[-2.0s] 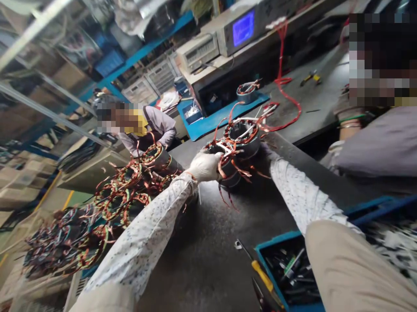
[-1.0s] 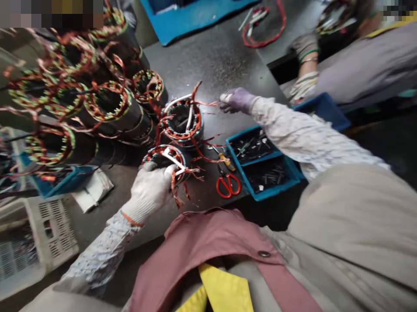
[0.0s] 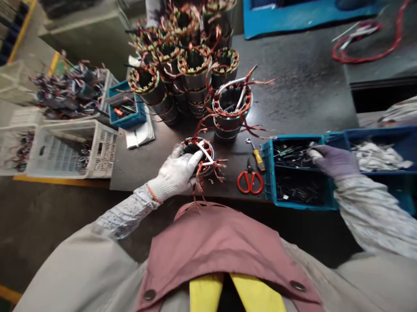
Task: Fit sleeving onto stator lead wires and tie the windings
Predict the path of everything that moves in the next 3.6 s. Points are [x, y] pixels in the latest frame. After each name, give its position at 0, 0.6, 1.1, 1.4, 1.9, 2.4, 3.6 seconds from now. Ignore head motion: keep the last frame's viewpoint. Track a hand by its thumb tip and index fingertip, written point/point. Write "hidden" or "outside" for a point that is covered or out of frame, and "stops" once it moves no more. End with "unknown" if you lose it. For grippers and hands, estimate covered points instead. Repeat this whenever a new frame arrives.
left hand: [196, 174]/[201, 150] [198, 173]/[211, 155] [198, 173]/[213, 159] [199, 174]/[214, 158] [198, 174]/[214, 160] [196, 173]/[213, 158] [200, 176]/[210, 160]
right hand: [307, 153]/[305, 153] [223, 165]/[225, 162] [218, 171]/[227, 165] [209, 165]/[217, 171] [211, 162]/[217, 177] [211, 168]/[215, 172] [251, 165]/[250, 163]

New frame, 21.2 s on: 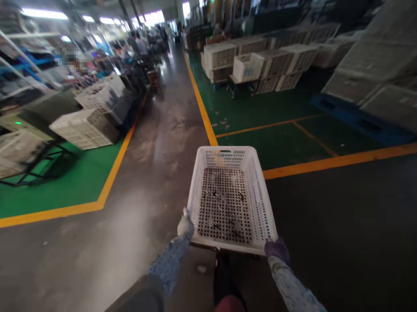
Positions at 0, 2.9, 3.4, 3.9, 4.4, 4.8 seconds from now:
left hand: [188, 222]/[183, 209] [169, 72]/[169, 72] unknown

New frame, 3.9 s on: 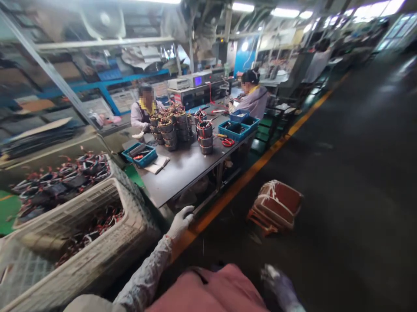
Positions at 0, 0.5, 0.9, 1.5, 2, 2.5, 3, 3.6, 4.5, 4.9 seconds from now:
copper-wound stator with white sleeved leads: [206, 139] [206, 139] [206, 139] [206, 142] [206, 142] [204, 143] [202, 143] [201, 144] [203, 139] [204, 147]
left hand: [189, 214]/[192, 207] [203, 129]/[198, 123] [206, 131]/[198, 123] [206, 129]/[206, 130] [205, 129]/[211, 129] [204, 129]/[208, 130] [202, 130]/[202, 132] [205, 125]/[206, 125] [211, 119]/[209, 123] [213, 136]/[212, 137]
right hand: [264, 263]/[263, 264] [240, 128]/[239, 130] [213, 111]/[211, 113] [216, 121]/[213, 119] [213, 125]/[210, 123] [213, 129]/[209, 126] [213, 130]/[209, 126] [211, 131]/[208, 127] [214, 126]/[210, 123] [201, 112]/[198, 116]

